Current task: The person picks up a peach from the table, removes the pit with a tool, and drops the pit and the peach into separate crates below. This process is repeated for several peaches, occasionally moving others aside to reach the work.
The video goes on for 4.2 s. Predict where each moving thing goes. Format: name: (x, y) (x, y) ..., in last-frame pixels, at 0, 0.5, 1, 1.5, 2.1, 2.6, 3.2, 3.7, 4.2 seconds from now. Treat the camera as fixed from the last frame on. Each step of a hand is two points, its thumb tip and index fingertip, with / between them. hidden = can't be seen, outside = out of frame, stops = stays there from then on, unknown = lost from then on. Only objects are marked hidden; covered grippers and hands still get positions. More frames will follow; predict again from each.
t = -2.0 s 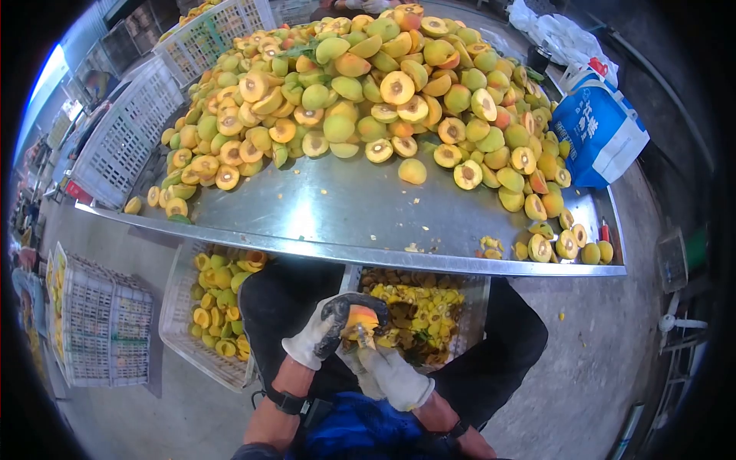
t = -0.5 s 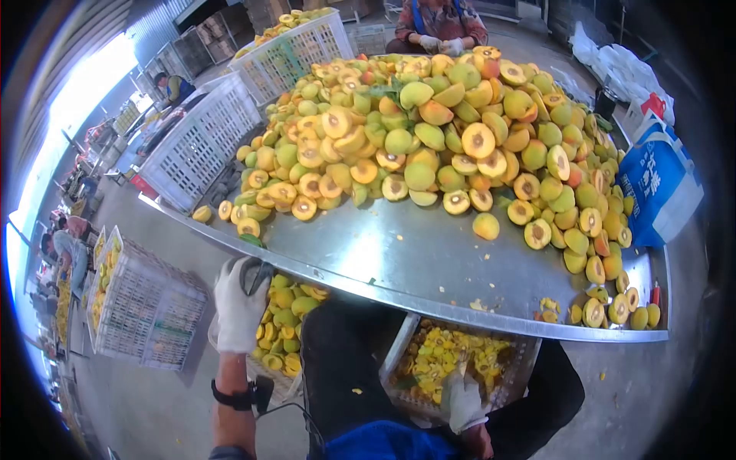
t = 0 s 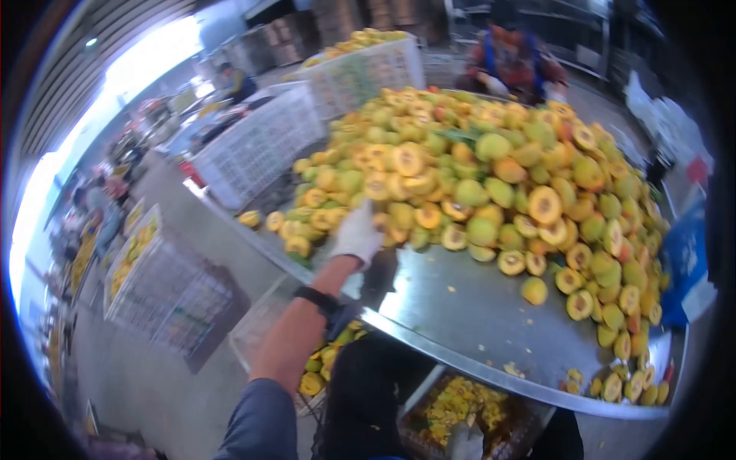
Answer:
metal pitting tool: (471, 419) (474, 403) (441, 414) (440, 420) (444, 425) (443, 425) (449, 423) (449, 431) (437, 433)
yellow peach half: hidden (441, 403) (440, 402) (450, 407) (452, 411) (453, 413) (446, 412) (451, 409) (435, 407)
left hand: (380, 229)/(367, 204) (442, 406)/(450, 378) (427, 391)/(443, 388) (448, 402)/(452, 394) (451, 406)/(460, 396) (463, 400)/(465, 404) (441, 391)/(452, 395) (442, 375)/(466, 387) (418, 395)/(425, 384)
right hand: (459, 424)/(455, 424) (444, 432)/(452, 416) (430, 432)/(436, 425) (431, 430)/(420, 430) (435, 433)/(423, 442) (435, 432)/(423, 442) (450, 433)/(434, 447) (447, 445)/(433, 451) (434, 448)/(441, 440)

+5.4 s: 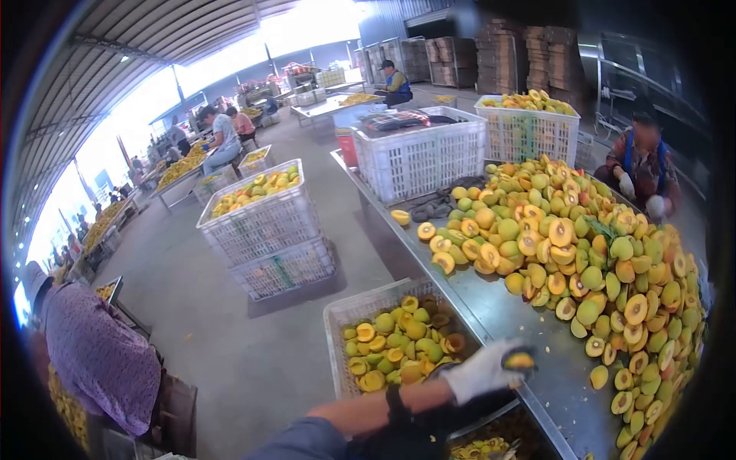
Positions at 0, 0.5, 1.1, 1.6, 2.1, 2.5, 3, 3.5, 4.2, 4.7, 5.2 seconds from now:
metal pitting tool: (509, 449) (500, 458) (495, 451) (498, 452) (504, 452) (502, 453) (496, 458) outside outside (526, 434) outside
yellow peach half: (520, 361) (501, 432) (507, 437) (506, 441) (513, 437) (509, 439) (505, 449) (499, 434) hidden hidden hidden
yellow peach half: (443, 262) (443, 262) (443, 262) (443, 262) (443, 262) (443, 262) (443, 262) (443, 262) (452, 266) (519, 413) (512, 433)
green leaf: (443, 275) (443, 275) (443, 275) (443, 275) (443, 275) (443, 275) (443, 275) (443, 275) (479, 352) (509, 427) (488, 459)
left hand: (517, 390)/(527, 361) (503, 412)/(515, 422) (513, 429)/(518, 430) (515, 431)/(517, 437) (517, 430)/(525, 425) (514, 432)/(523, 426) (518, 441)/(519, 444) (508, 423)/(515, 416) (455, 269)/(451, 251) (510, 412)/(524, 394) (520, 428)/(530, 421)
right hand: outside/(494, 454) outside (485, 459)/(487, 456) (490, 459)/(490, 454) (494, 455)/(497, 449) (492, 457)/(494, 450) outside outside outside (512, 438)/(508, 435) outside

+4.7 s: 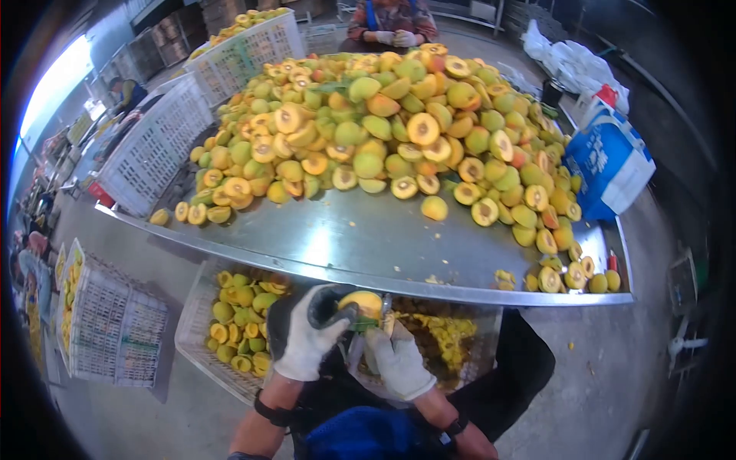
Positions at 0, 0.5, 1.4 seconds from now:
metal pitting tool: (389, 319) (408, 358) (396, 352)
yellow peach half: (361, 305) (383, 323) (400, 336)
green leaf: (363, 324) (395, 355) hidden
left hand: (344, 314)/(341, 289) (378, 317)/(385, 301) (390, 330)/(404, 322)
right hand: (375, 334)/(372, 332) (407, 366)/(413, 358) (391, 366)/(382, 370)

